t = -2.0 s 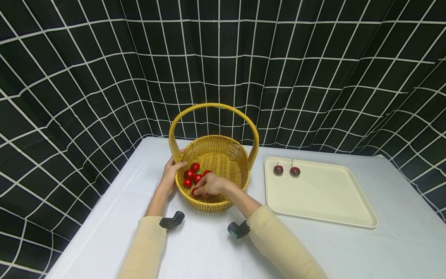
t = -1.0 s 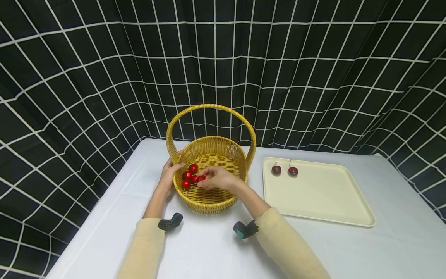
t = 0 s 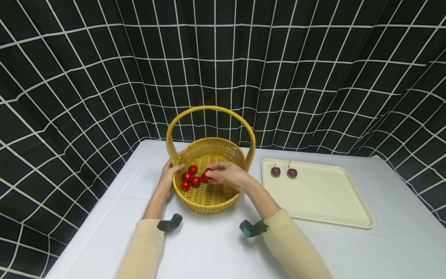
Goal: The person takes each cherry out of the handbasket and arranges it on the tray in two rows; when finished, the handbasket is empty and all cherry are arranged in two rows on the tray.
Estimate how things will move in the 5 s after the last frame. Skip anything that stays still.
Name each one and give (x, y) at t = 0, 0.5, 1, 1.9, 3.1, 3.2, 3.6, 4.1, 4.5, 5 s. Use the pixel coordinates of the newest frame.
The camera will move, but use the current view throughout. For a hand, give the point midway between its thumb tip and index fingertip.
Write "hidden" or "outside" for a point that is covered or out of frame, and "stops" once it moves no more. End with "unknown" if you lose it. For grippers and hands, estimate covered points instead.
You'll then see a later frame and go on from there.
dark red cherry: (209, 172) (226, 169) (249, 171) (290, 154) (308, 173) stops
right hand: (211, 172) (229, 168) (252, 168) (294, 152) (315, 169) (316, 170) (315, 170) (314, 171) (317, 170) (323, 170)

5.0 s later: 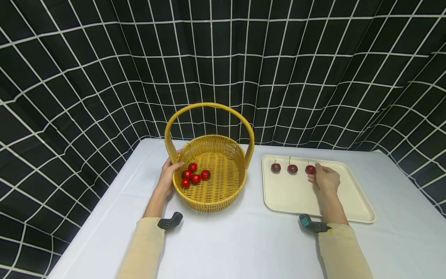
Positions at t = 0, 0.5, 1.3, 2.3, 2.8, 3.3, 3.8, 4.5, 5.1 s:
right hand: (324, 166) (340, 161) (346, 138) (312, 133) (271, 142) (237, 151) (225, 155) (218, 158) (212, 164)

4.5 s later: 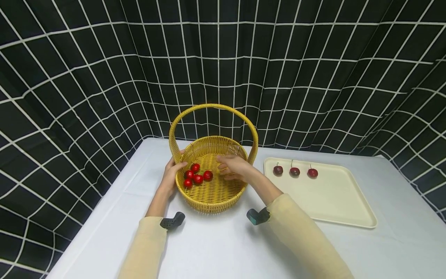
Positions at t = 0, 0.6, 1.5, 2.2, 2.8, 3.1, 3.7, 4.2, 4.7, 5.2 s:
red cherry with curved stem: (208, 176) (208, 176) (207, 176) (210, 177) (214, 168) (217, 164) (225, 165) (237, 166) (263, 162) (291, 160)
right hand: (221, 159) (215, 165) (209, 173) (212, 178) (216, 168) (218, 163) (228, 163) (240, 164) (266, 160) (295, 158)

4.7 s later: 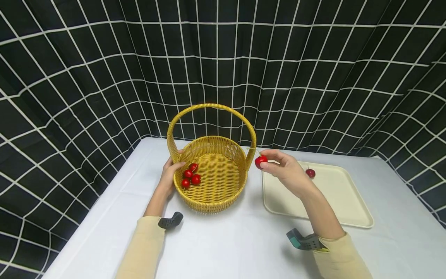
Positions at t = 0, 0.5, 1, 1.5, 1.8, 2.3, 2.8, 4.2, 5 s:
red cherry with curved stem: (261, 162) (291, 161) (303, 161) (320, 160) (326, 162) (326, 169) (330, 174) stops
right hand: (264, 160) (293, 159) (305, 158) (321, 157) (330, 159) (331, 166) (333, 172) (337, 174) (349, 172)

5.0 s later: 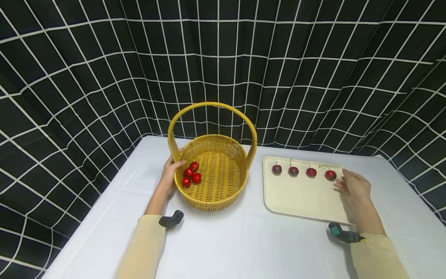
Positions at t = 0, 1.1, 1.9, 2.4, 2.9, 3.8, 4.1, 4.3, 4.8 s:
right hand: (350, 171) (325, 158) (298, 162) (274, 162) (250, 155) (227, 154) (222, 157) (219, 159) (207, 162)

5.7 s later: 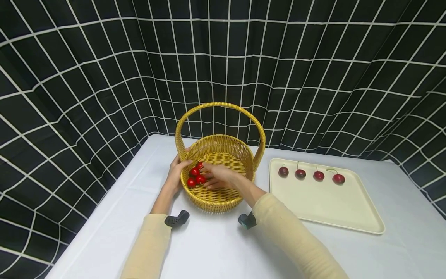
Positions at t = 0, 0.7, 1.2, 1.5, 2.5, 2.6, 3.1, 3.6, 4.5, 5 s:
bright red cherry: (201, 180) (200, 183) (203, 181) (205, 177) (224, 171) (225, 172) (238, 176) (260, 179) (286, 179) (286, 186)
right hand: (206, 168) (202, 180) (204, 178) (207, 174) (227, 169) (230, 170) (242, 173) (264, 176) (292, 177) (293, 184)

